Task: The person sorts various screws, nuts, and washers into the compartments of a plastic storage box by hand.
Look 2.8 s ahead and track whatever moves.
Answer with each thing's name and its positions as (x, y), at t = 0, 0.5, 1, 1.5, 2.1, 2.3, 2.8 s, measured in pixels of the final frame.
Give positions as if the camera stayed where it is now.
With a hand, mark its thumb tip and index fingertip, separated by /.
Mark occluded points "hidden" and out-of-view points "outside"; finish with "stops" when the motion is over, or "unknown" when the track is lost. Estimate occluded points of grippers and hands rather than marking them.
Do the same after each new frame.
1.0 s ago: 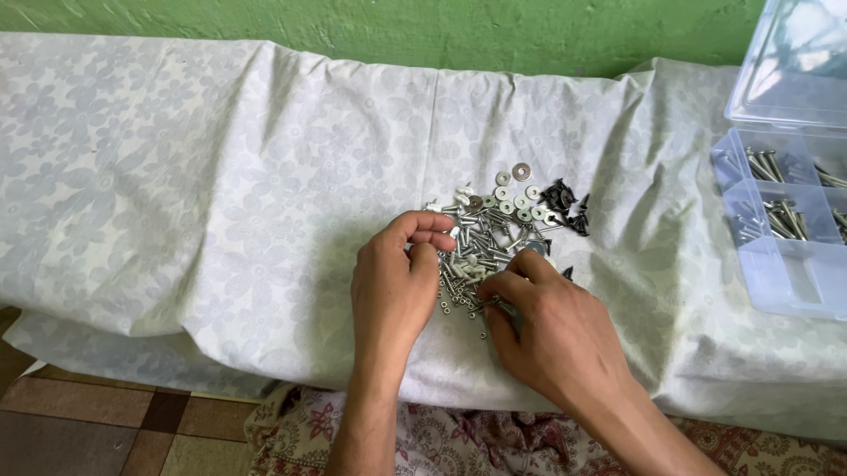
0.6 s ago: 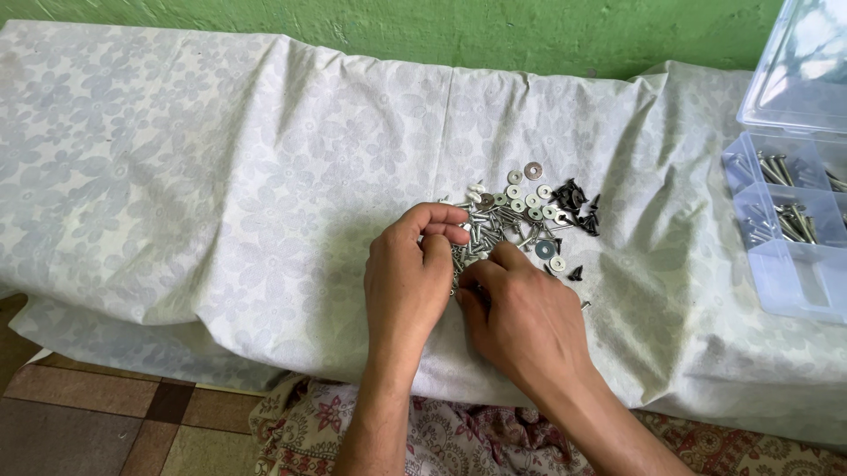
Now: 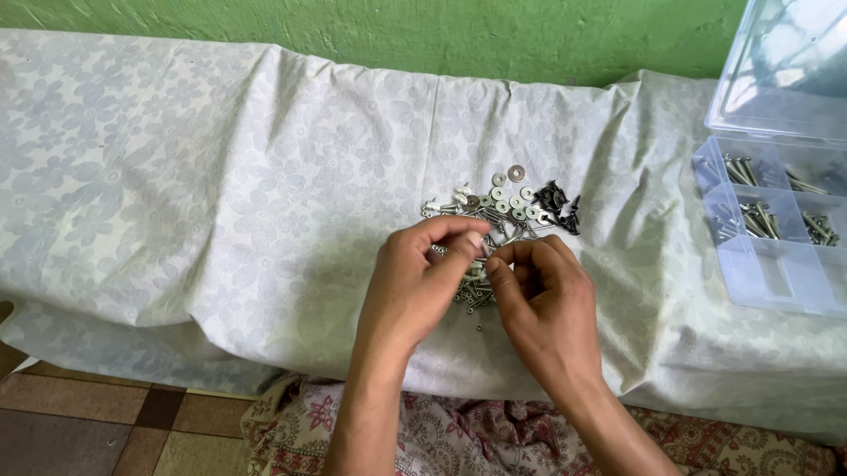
small silver screw: (483, 260) (515, 262) (549, 264) (668, 241) (806, 215) hidden hidden
left hand: (475, 245)/(483, 234) (510, 261)/(497, 257) (536, 264)/(537, 249) (738, 278)/(728, 233) (816, 264)/(802, 208) (725, 277)/(711, 226) (461, 219)/(463, 200)
right hand: (491, 265)/(498, 268) (500, 290)/(503, 249) (543, 288)/(552, 252) (718, 272)/(727, 226) (821, 229)/(835, 181) (801, 231)/(809, 192) (568, 293)/(561, 269)

